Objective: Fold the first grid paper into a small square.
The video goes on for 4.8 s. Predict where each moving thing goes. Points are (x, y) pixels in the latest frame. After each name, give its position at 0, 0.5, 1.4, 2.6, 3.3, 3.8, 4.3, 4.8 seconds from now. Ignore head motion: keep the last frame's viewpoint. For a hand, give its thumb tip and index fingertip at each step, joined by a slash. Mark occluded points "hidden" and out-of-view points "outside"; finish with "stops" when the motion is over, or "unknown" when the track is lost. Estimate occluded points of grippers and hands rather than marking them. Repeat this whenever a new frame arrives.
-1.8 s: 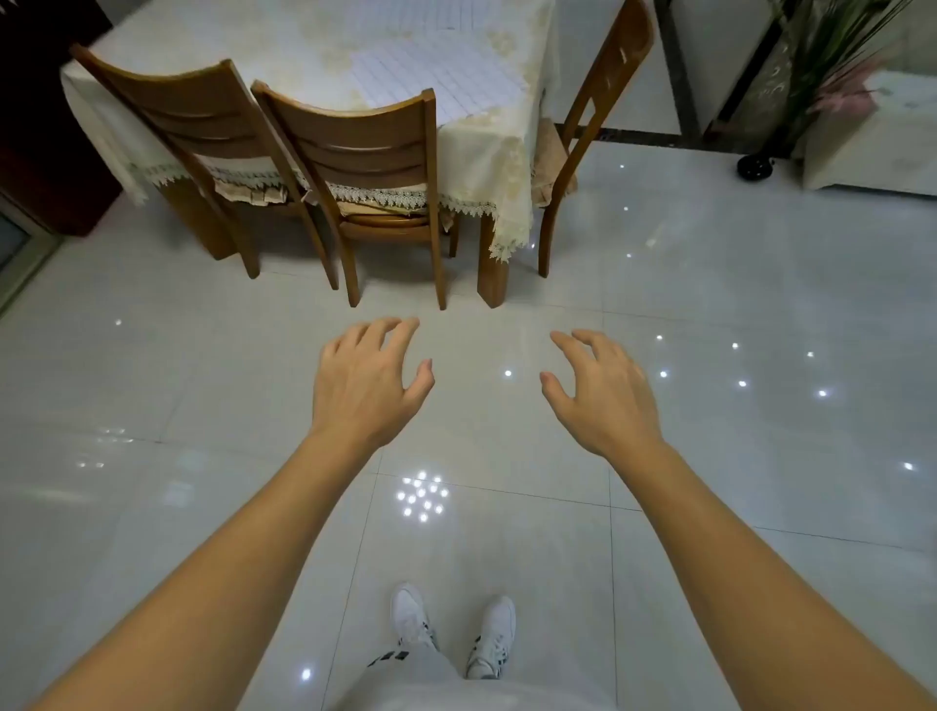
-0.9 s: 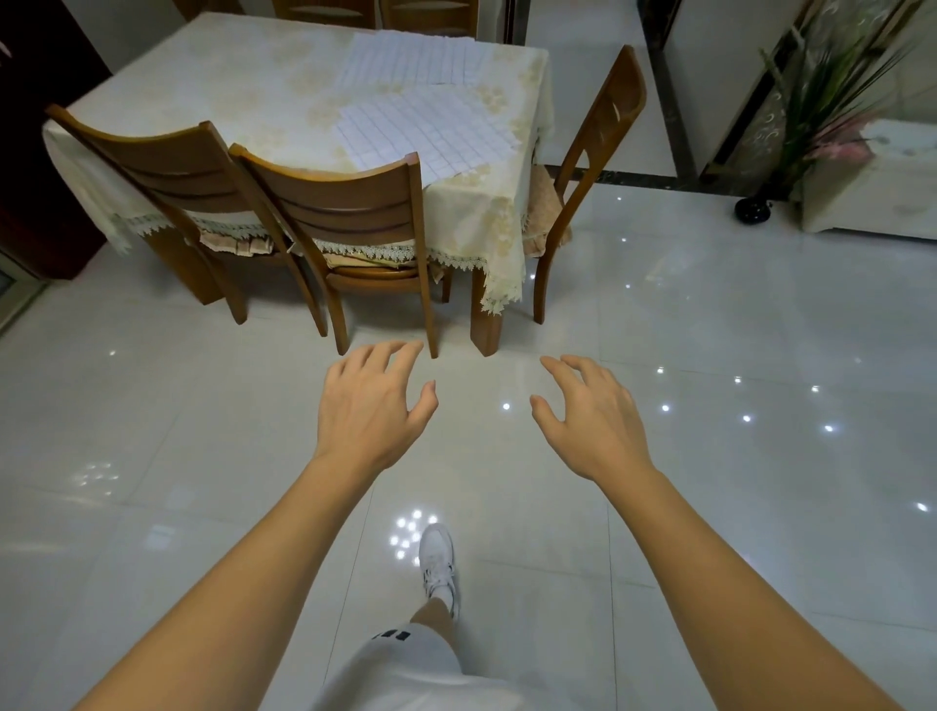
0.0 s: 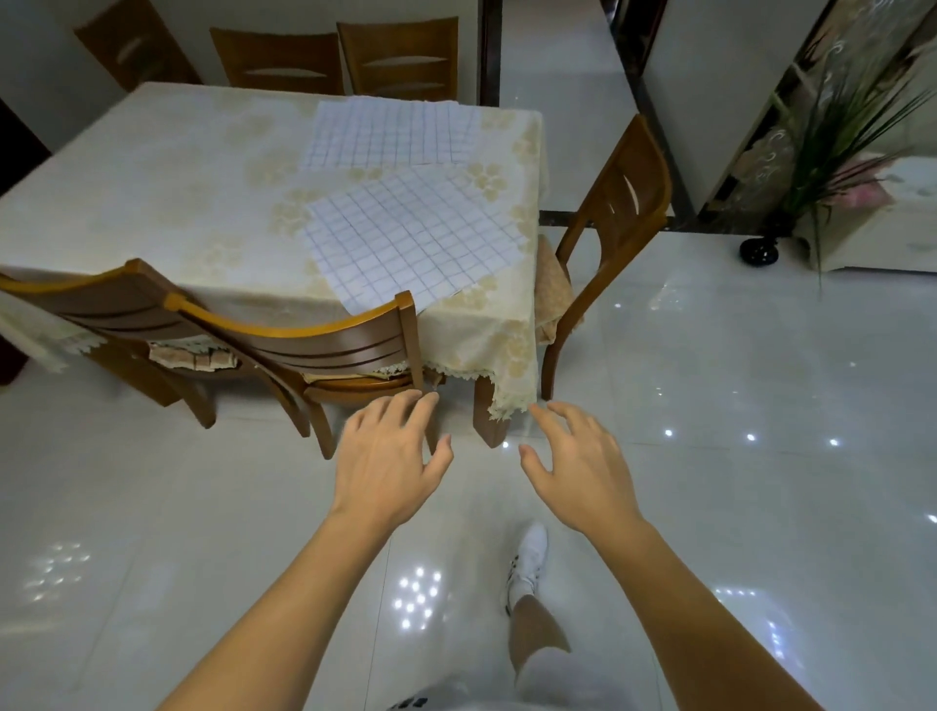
white grid paper with black lines: (410, 242) (410, 242) (410, 242) (410, 242) (410, 242) (428, 232) (432, 231) (422, 232)
left hand: (442, 438)/(427, 403) (492, 301)/(473, 290) (452, 246)/(436, 244) (453, 309)/(448, 276) (450, 282)/(452, 270) (437, 310)/(443, 273) (437, 292)/(439, 269) (358, 235)/(359, 214)
right hand: (527, 451)/(536, 415) (543, 294)/(543, 275) (488, 235)/(478, 218) (480, 281)/(467, 267) (484, 280)/(466, 266) (529, 264)/(496, 248) (542, 256)/(507, 231) (465, 175)/(434, 166)

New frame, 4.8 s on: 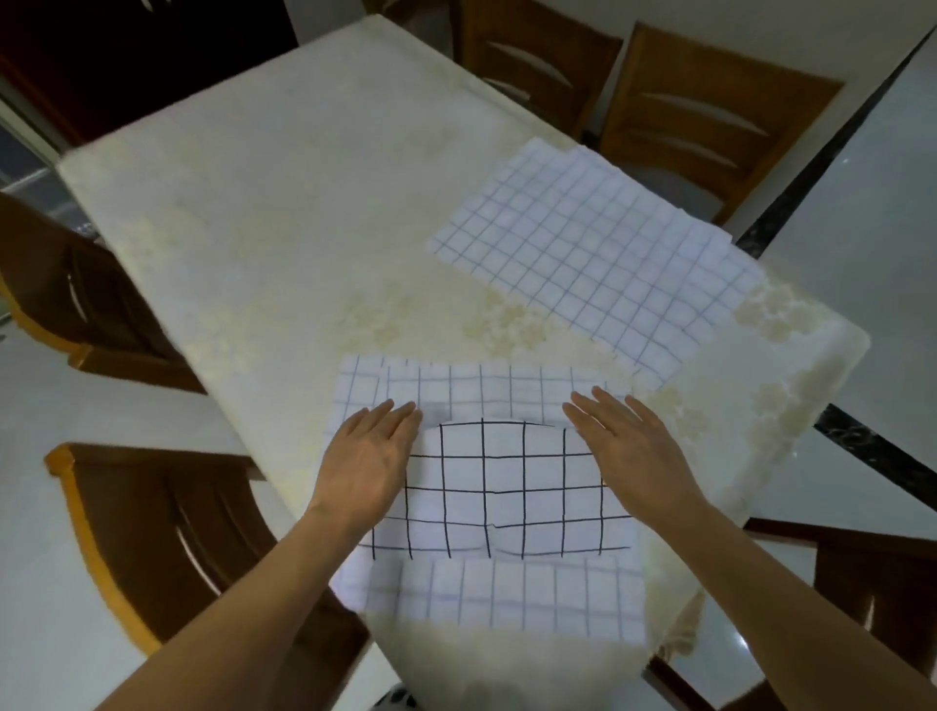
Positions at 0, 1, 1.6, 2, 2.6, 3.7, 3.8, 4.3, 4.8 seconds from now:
white grid paper with black lines: (498, 476) (491, 443) (490, 437) (491, 430) (489, 433) (487, 440) (487, 439) (487, 436) (502, 449)
left hand: (370, 475)/(403, 430) (417, 365)/(426, 335) (453, 511)/(460, 450) (456, 501)/(467, 452) (439, 492)/(456, 454) (467, 444)/(463, 396) (476, 465)/(472, 416) (446, 451)/(450, 408) (583, 435)/(612, 429)
right hand: (622, 454)/(579, 411) (566, 371)/(565, 344) (537, 512)/(533, 454) (527, 506)/(531, 453) (573, 493)/(558, 453) (529, 436)/(561, 394) (501, 458)/(529, 415) (554, 474)/(585, 435) (608, 499)/(619, 474)

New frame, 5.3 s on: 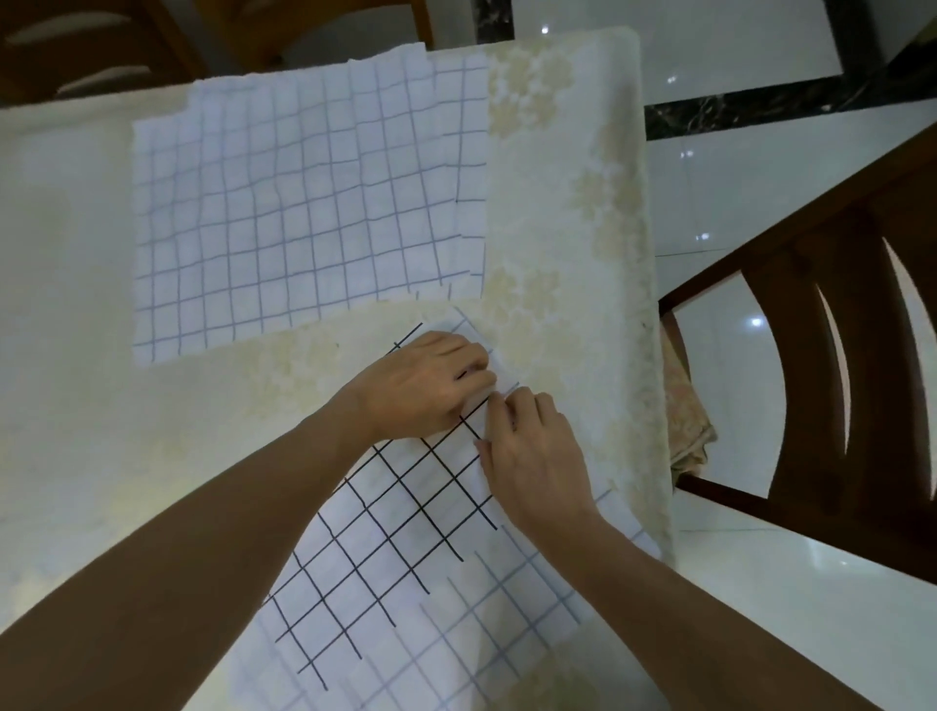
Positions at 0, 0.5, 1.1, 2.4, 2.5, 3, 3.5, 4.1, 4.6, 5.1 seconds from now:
white grid paper with black lines: (398, 501) (386, 505) (405, 499) (337, 548) (338, 545) (333, 547) (344, 541) (335, 539) (323, 532) (332, 544)
left hand: (460, 395)/(479, 379) (461, 398)/(464, 387) (452, 384)/(465, 374) (241, 562)/(291, 531) (245, 559)/(293, 522) (305, 556)/(334, 479) (337, 486)/(331, 421) (326, 553)/(305, 491) (366, 602)/(331, 534) (362, 599)/(320, 532)
right hand: (487, 439)/(508, 404) (474, 421)/(503, 409) (516, 426)/(497, 416) (307, 657)/(320, 595) (303, 654)/(325, 594) (345, 558)/(382, 502) (379, 594)/(428, 521) (375, 604)/(407, 522) (394, 594)/(407, 516) (397, 598)/(411, 513)

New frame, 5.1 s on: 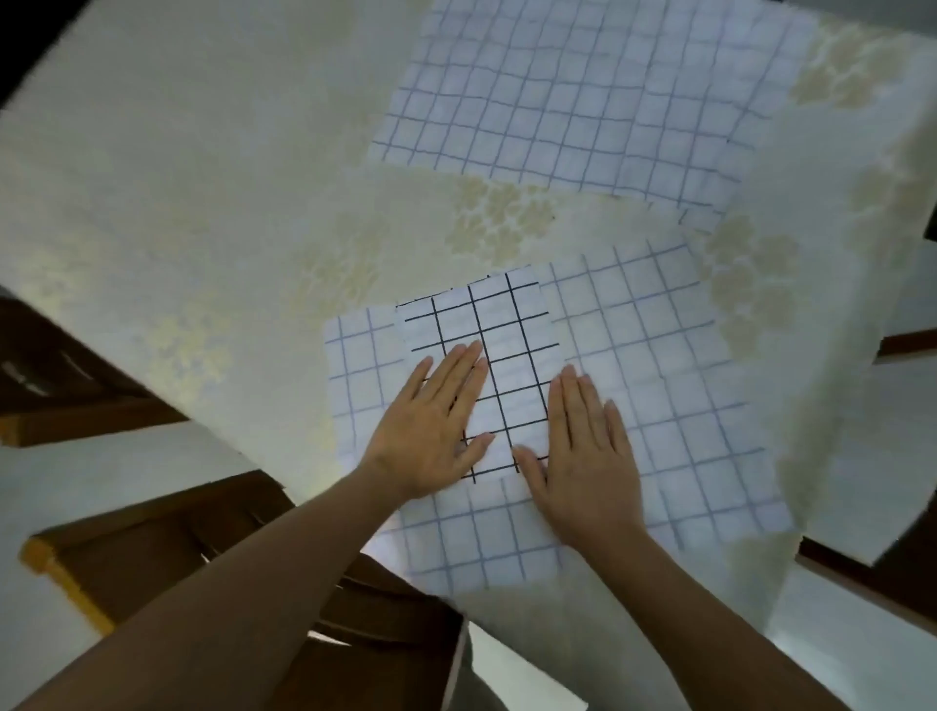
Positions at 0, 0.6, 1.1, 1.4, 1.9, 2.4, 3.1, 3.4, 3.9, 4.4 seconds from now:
white grid paper with black lines: (486, 374) (491, 376) (490, 375) (491, 376) (491, 375) (491, 370) (491, 374) (491, 381) (495, 421) (493, 427)
left hand: (490, 431)/(478, 361) (446, 384)/(437, 335) (451, 320)/(442, 295) (457, 313)/(447, 287) (455, 301)/(451, 286) (468, 291)/(462, 284) (473, 304)/(473, 293) (473, 314)/(476, 281) (485, 385)/(489, 366) (486, 486)/(495, 459)
right hand: (524, 444)/(566, 384) (562, 348)/(557, 317) (522, 297)/(514, 268) (513, 289)/(507, 272) (508, 288)/(501, 276) (502, 281)/(498, 279) (501, 295)/(489, 279) (502, 297)/(478, 279) (539, 395)/(520, 395) (564, 465)/(544, 453)

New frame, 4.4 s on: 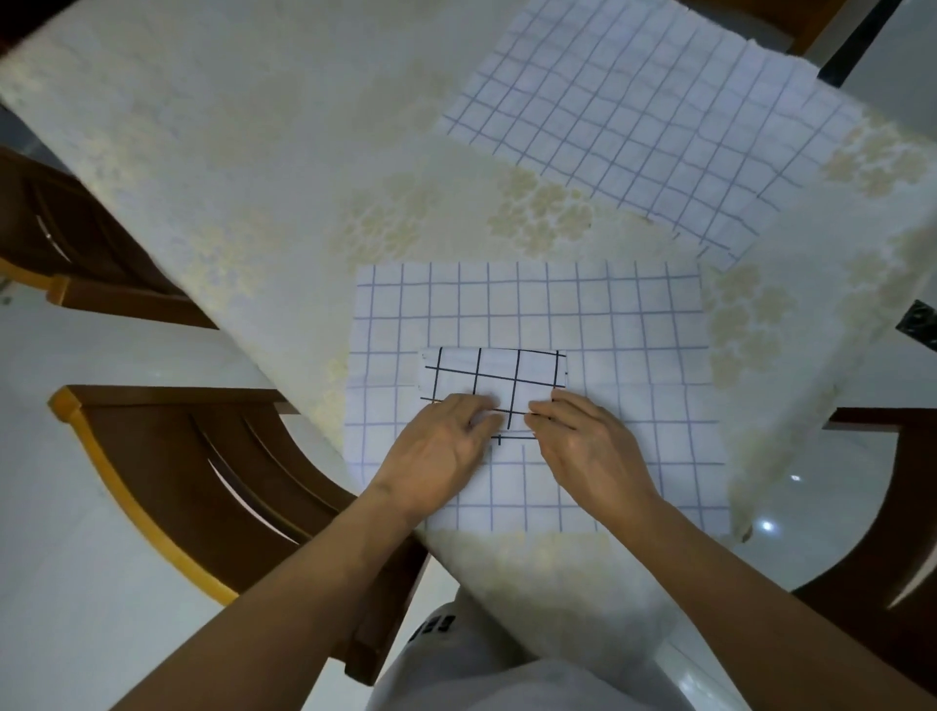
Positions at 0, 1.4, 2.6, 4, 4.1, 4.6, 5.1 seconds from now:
white grid paper with black lines: (493, 393) (501, 388) (500, 399) (500, 395) (503, 398) (534, 457) (546, 602)
left hand: (476, 441)/(489, 421) (498, 384)/(493, 337) (434, 390)/(409, 351) (439, 383)/(431, 398) (439, 379)/(430, 391) (441, 433)/(458, 460) (422, 592)/(446, 635)
right hand: (548, 441)/(533, 426) (502, 383)/(515, 338) (570, 396)/(587, 351) (554, 389)/(576, 409) (558, 392)/(588, 412) (619, 404)/(601, 454) (622, 522)/(656, 587)

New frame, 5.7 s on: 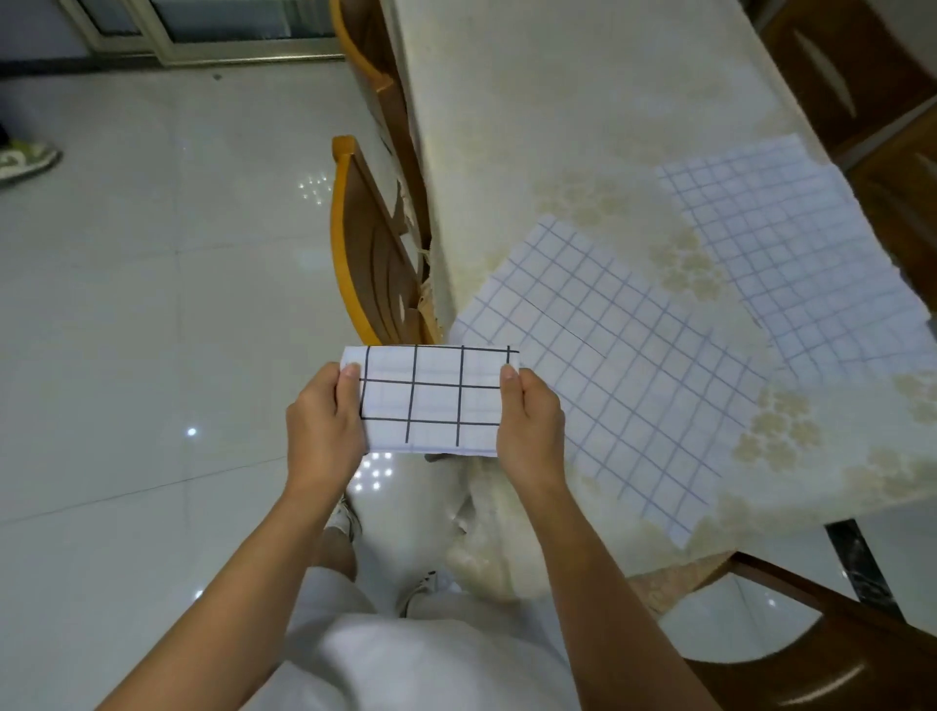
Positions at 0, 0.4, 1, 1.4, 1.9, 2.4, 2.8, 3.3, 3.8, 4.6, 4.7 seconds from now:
white grid paper with black lines: (432, 399) (289, 287) (153, 146) (192, 55) outside outside outside outside outside outside outside
left hand: (346, 365)/(352, 407) (210, 259)/(205, 295) (75, 123)/(66, 151) (130, 37)/(119, 54) outside outside outside outside outside outside outside
right hand: (512, 370)/(502, 408) (366, 261)/(359, 295) (226, 122)/(233, 162) (260, 47)/(257, 72) outside outside outside outside outside outside/(461, 1) outside/(461, 2)

